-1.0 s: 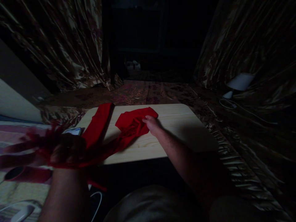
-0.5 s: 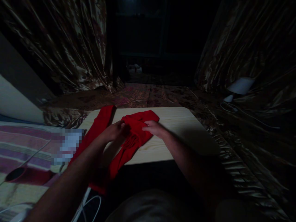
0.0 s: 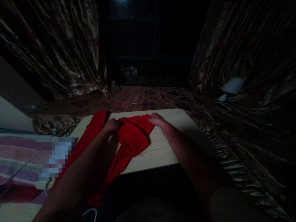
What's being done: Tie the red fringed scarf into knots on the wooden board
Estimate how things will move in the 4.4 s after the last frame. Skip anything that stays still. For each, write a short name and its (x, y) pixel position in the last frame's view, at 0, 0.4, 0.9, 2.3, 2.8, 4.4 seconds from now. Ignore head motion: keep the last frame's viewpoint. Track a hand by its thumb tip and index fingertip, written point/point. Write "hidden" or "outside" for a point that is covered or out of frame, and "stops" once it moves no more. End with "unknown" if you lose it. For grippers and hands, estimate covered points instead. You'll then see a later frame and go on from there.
red fringed scarf: (134, 136) (137, 131) (139, 131) (143, 127) (141, 126) (143, 133)
left hand: (124, 123)/(120, 125) (132, 115)/(128, 114) (135, 133)/(133, 133) (143, 137)/(145, 136) (136, 128)/(138, 126) (138, 117)/(134, 115)
right hand: (147, 120)/(149, 119) (157, 117)/(157, 115) (142, 132)/(144, 131) (144, 132)/(143, 130) (145, 126)/(144, 125) (148, 118)/(149, 114)

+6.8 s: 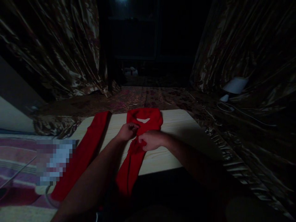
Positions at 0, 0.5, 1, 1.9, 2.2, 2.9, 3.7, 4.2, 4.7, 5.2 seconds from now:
red fringed scarf: (142, 129) (140, 131) (141, 127) (138, 137) (140, 129) (142, 132) (141, 125) (143, 126) (142, 134) (150, 131)
left hand: (137, 128)/(139, 128) (136, 129)/(139, 128) (135, 129)/(137, 127) (134, 129)/(136, 127) (135, 127)/(136, 125) (134, 128)/(137, 127) (155, 141)/(155, 131) (156, 137)/(160, 134) (142, 133)/(149, 129) (146, 139)/(149, 131)
right hand: (144, 149)/(141, 145) (141, 153)/(142, 148) (138, 140)/(132, 140) (142, 134)/(136, 137) (144, 142)/(135, 144) (144, 160)/(131, 161) (137, 184)/(137, 177) (146, 175)/(136, 172) (154, 178)/(144, 166) (178, 138)/(170, 128)

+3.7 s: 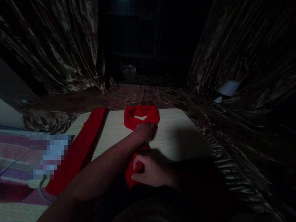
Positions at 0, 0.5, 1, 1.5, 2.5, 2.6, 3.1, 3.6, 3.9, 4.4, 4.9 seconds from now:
red fringed scarf: (139, 121) (141, 123) (140, 130) (148, 128) (153, 124) (150, 123) (148, 123) (145, 126) (145, 125) (144, 123) (144, 126)
left hand: (152, 138)/(152, 128) (153, 134)/(157, 131) (139, 130)/(146, 126) (144, 135)/(146, 128) (148, 134)/(152, 119) (146, 133)/(144, 122) (142, 136)/(142, 129) (136, 131)/(131, 136) (145, 139)/(139, 136) (137, 125)/(140, 118) (144, 150)/(147, 141)
right hand: (134, 177)/(134, 170) (143, 168)/(133, 166) (150, 172)/(141, 161) (174, 135)/(167, 125) (173, 118)/(172, 116) (170, 118)/(169, 117) (161, 121)/(160, 122) (160, 122)/(160, 123) (157, 123)/(158, 119) (148, 134)/(145, 130) (151, 136)/(148, 134)

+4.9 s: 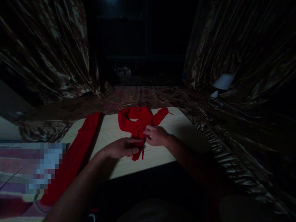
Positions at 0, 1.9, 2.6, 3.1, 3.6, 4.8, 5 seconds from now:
left hand: (139, 152)/(143, 143) (134, 133)/(137, 127) (134, 134)/(138, 127) (134, 134)/(138, 127) (134, 134)/(138, 128) (136, 134)/(136, 125) (136, 133)/(136, 124)
right hand: (147, 137)/(144, 136) (169, 114)/(169, 111) (162, 108)/(161, 107) (160, 113)/(160, 111) unknown

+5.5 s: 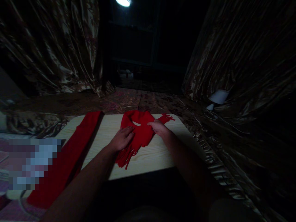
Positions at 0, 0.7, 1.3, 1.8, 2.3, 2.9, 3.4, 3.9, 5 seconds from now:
red fringed scarf: (141, 133) (143, 135) (137, 130) (135, 130) (135, 129) (134, 130) (134, 130) (133, 129) (138, 134)
left hand: (133, 133)/(134, 128) (138, 130)/(139, 127) (155, 131)/(151, 127) (155, 129)/(148, 126) (151, 126)/(143, 119) (149, 126)/(143, 118) (147, 125)/(143, 119) (147, 126)/(144, 120) (130, 114)/(127, 113)
right hand: (146, 124)/(147, 123) (153, 128)/(156, 133) (158, 131)/(156, 128) (155, 131)/(152, 126) (149, 129)/(148, 123) (150, 127)/(147, 123) (151, 125)/(148, 115) (149, 124)/(145, 115) (148, 115)/(146, 111)

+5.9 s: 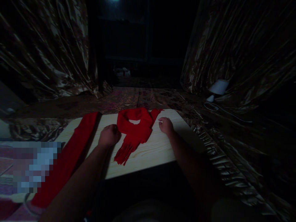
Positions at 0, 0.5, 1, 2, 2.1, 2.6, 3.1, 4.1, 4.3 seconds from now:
left hand: (118, 131)/(117, 129) (120, 130)/(121, 126) (129, 135)/(133, 132) (121, 130)/(124, 129) (124, 131)/(126, 130) (135, 142)/(135, 127) (135, 136)/(134, 126) (132, 135)/(134, 127) (134, 136)/(135, 129)
right hand: (161, 123)/(159, 121) (156, 124)/(153, 118) (154, 124)/(152, 122) (158, 123)/(155, 121) (156, 125)/(153, 122) (145, 140)/(141, 128) unknown

